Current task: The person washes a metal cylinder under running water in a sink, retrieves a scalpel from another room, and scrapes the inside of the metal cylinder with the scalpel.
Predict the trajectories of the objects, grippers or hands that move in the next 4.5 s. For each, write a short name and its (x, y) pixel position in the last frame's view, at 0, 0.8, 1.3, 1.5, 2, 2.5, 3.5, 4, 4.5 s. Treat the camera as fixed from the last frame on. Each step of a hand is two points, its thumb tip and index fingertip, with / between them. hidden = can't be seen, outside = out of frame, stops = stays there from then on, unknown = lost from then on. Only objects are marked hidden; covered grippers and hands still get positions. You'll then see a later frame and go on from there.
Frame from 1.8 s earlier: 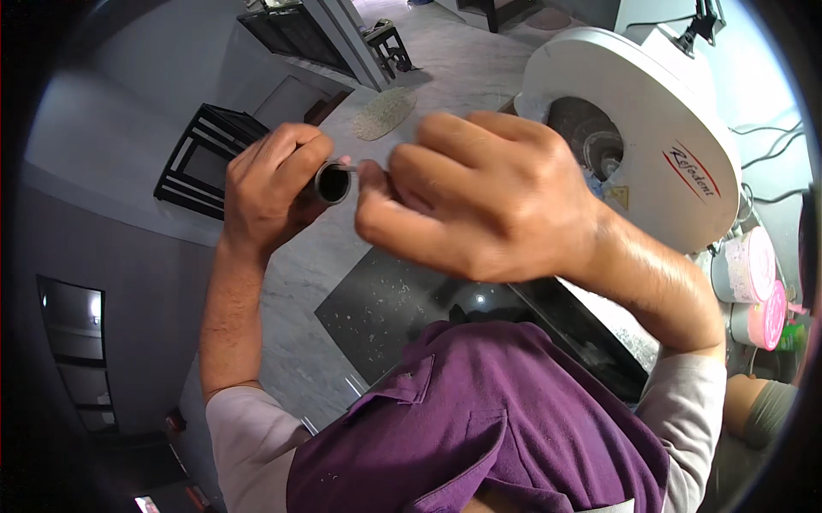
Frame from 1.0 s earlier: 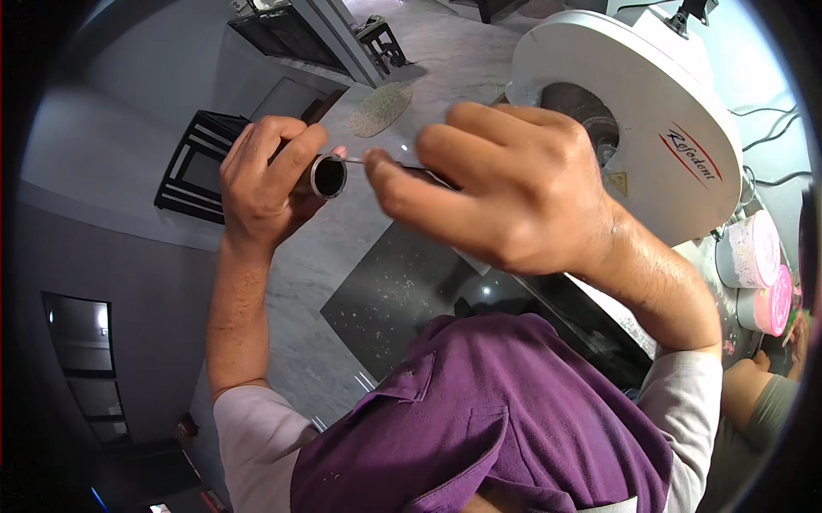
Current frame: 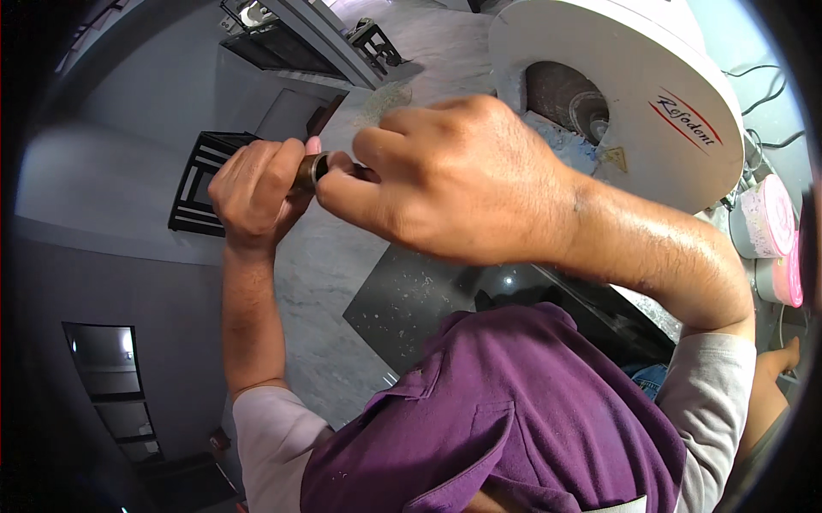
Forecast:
hollow metal cylinder: (303, 173) (307, 202) (317, 195) (282, 209) (282, 212) (257, 213) (285, 212) (271, 223) (287, 206)
steel scalpel: (362, 171) (405, 175) (405, 194) (363, 214) (377, 208) (351, 214) (344, 223) (370, 218) (391, 214)
left hand: (325, 148)/(303, 144) (340, 157)/(313, 154) (337, 162)/(310, 155) (303, 142)/(278, 154) (300, 147)/(271, 166) (268, 142)/(251, 167) (274, 137)/(274, 160) (260, 143)/(257, 166) (271, 137)/(277, 156)
right hand: (376, 189)/(372, 175) (415, 183)/(412, 171) (389, 194)/(389, 190) (396, 215)/(392, 214) (390, 211)/(366, 198) (388, 203)/(392, 202) (375, 209)/(370, 211) (418, 229)/(406, 214) (410, 223)/(381, 205)

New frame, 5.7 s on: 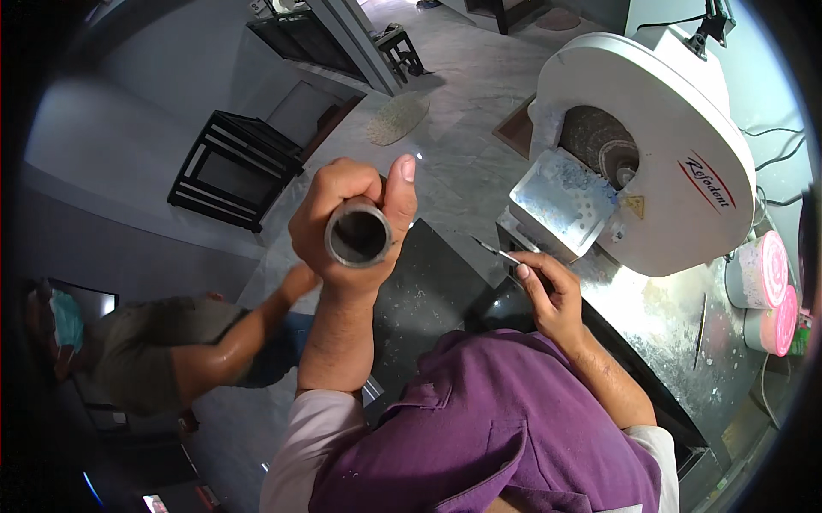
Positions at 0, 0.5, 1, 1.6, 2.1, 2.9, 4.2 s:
hollow metal cylinder: (357, 228) (416, 238) (468, 143) (545, 236) (412, 322) (613, 388) hidden
steel scalpel: (507, 258) (535, 275) (605, 294) (635, 324) (531, 408) (635, 460) hidden
left hand: (412, 161)/(378, 188) (476, 141)/(439, 162) (516, 144)/(493, 157) (582, 249)/(557, 241) (395, 268)/(404, 306) (634, 358)/(634, 375) unknown
right hand: (523, 268)/(514, 254) (547, 281)/(541, 272) (600, 307)/(602, 294) (615, 324)/(607, 320) (525, 420)/(526, 401) (633, 456)/(618, 466) (728, 466)/(728, 453)

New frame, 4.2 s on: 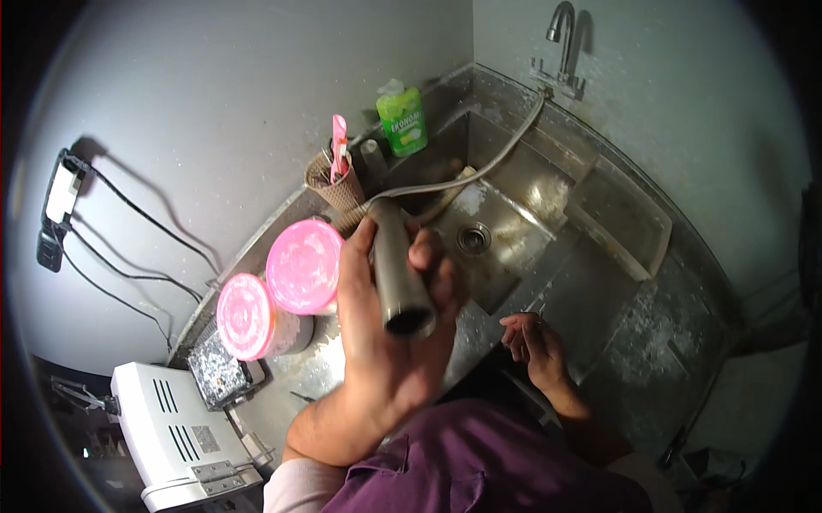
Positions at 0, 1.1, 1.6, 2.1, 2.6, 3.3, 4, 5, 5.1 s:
hollow metal cylinder: (398, 267) (324, 236) (305, 242) (273, 253) (249, 261) (253, 289) (216, 454) (226, 473) (227, 477)
steel scalpel: hidden (491, 286) (486, 299) (486, 292) (481, 292) (429, 350) (318, 450) (295, 506) (297, 501)
left hand: (373, 220)/(416, 220) (276, 198)/(323, 196) (277, 196)/(295, 223) (247, 210)/(268, 211) (223, 218)/(249, 202) (211, 274)/(224, 265) (169, 443)/(192, 446) (182, 477)/(197, 468) (191, 474)/(200, 473)
right hand: (532, 319)/(509, 320) (489, 292)/(475, 295) (491, 302)/(473, 301) (493, 296)/(474, 292) (491, 299)/(472, 293) (466, 303)/(459, 291) (354, 439)/(307, 440) (300, 501)/(277, 503) (303, 497)/(278, 501)

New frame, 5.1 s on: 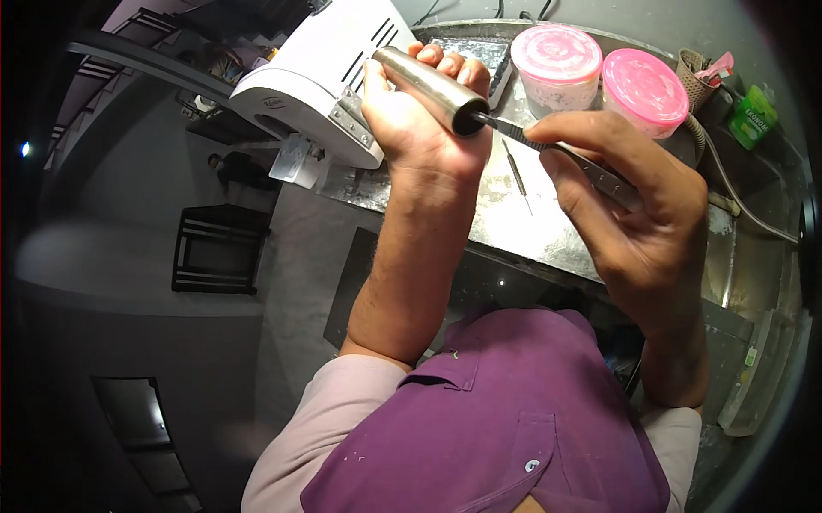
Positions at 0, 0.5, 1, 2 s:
hollow metal cylinder: (430, 90) (481, 74) (507, 62) (505, 50)
steel scalpel: (559, 154) (632, 151) (681, 168) (678, 155)
left hand: (394, 53)/(417, 54) (466, 35)/(485, 42) (489, 21)/(518, 27) (491, 1)/(517, 16)
right hand: (566, 161)/(547, 127) (653, 162)/(636, 135) (667, 157)/(672, 136) (668, 133)/(669, 115)

